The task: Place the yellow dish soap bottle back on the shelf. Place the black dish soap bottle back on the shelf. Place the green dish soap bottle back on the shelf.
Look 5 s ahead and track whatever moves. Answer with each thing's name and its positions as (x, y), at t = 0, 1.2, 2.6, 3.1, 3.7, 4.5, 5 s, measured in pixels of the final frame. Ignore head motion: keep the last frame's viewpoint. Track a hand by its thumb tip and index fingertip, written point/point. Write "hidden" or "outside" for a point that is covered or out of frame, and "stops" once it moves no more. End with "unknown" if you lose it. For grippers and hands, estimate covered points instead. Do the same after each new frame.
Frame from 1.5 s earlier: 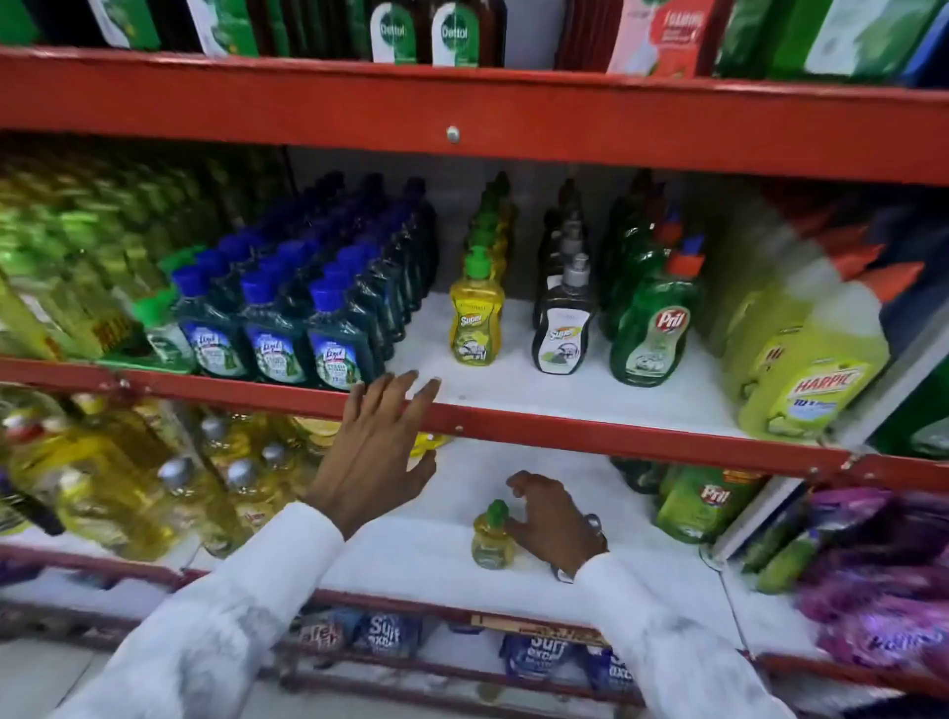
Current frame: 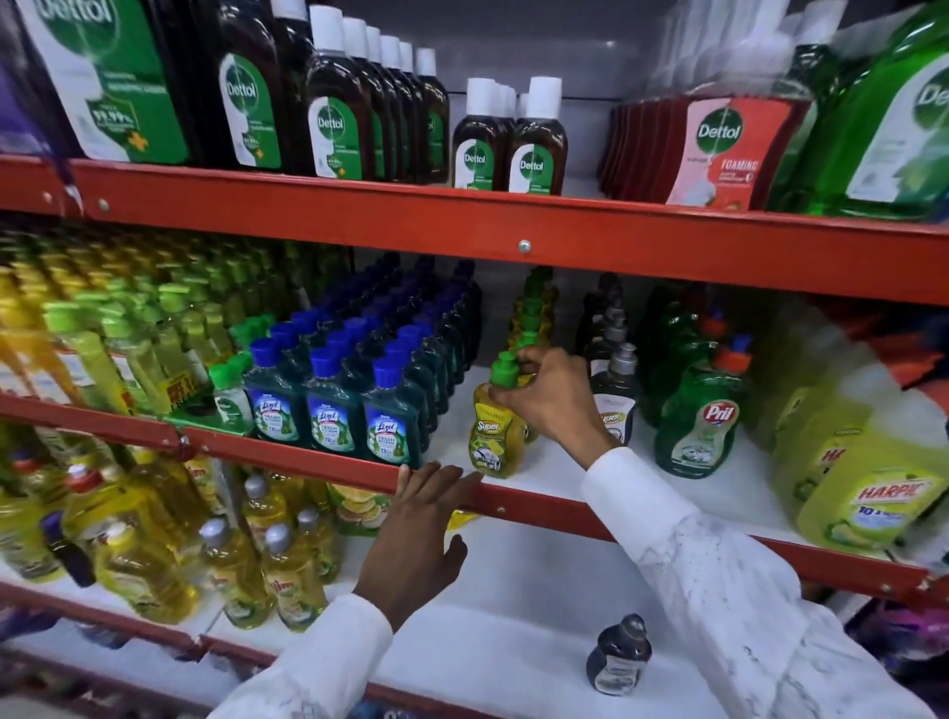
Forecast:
black dish soap bottle with grey cap: (618, 658) (632, 662) (600, 441) stops
green Pril dish soap bottle with orange cap: outside outside outside outside outside (726, 451) (711, 451)
left hand: (461, 539)/(482, 472) (563, 577)/(573, 495) (613, 625)/(580, 520) (711, 592)/(677, 526) (675, 584)/(667, 518) (648, 570)/(665, 514) (700, 506)/(689, 468)
right hand: (485, 390)/(505, 361) (633, 653)/(623, 626) (659, 431)/(685, 395) outside outside (690, 450)/(751, 446) (734, 508)/(735, 470)

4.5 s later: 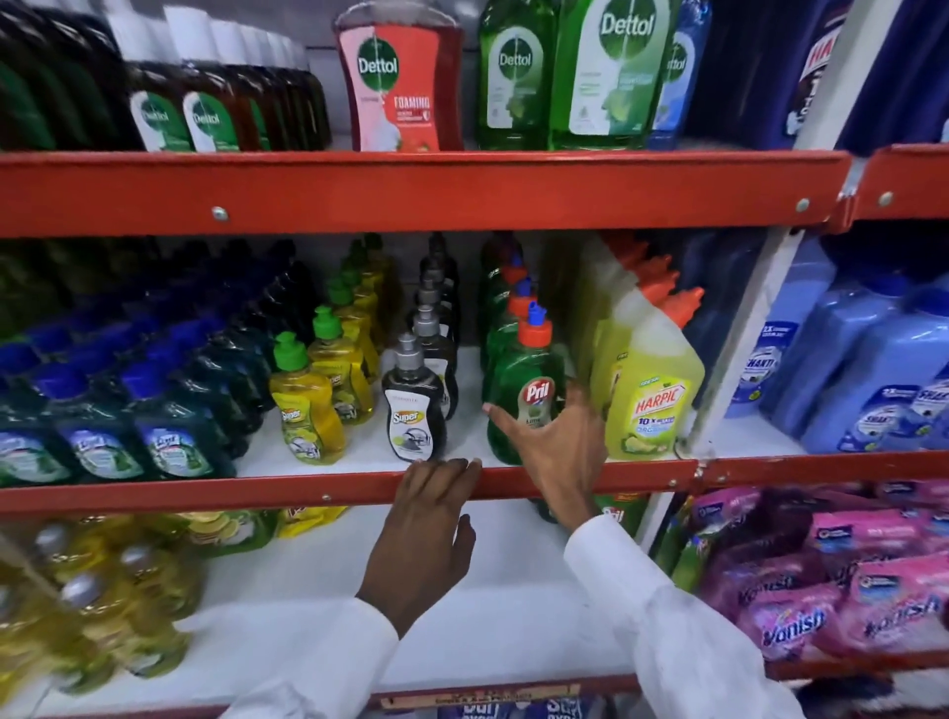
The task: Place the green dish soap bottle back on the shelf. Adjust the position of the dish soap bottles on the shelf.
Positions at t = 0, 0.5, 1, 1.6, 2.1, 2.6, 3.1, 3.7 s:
yellow dish soap bottle with green cap: (305, 408) (305, 408) (305, 408) (305, 408) (305, 408) (305, 408) (314, 409) (329, 410)
left hand: (466, 521)/(478, 464) (512, 449)/(502, 415) (505, 443)/(500, 409) (388, 448)/(382, 408) (420, 447)/(412, 420) (317, 459)/(326, 433) (295, 451)/(300, 414) (318, 453)/(309, 414)
right hand: (485, 400)/(550, 383) (546, 443)/(547, 408) (541, 445)/(550, 411) (436, 444)/(443, 408) (451, 440)/(446, 406) (436, 433)/(431, 417) (342, 441)/(346, 415) (356, 442)/(352, 417)

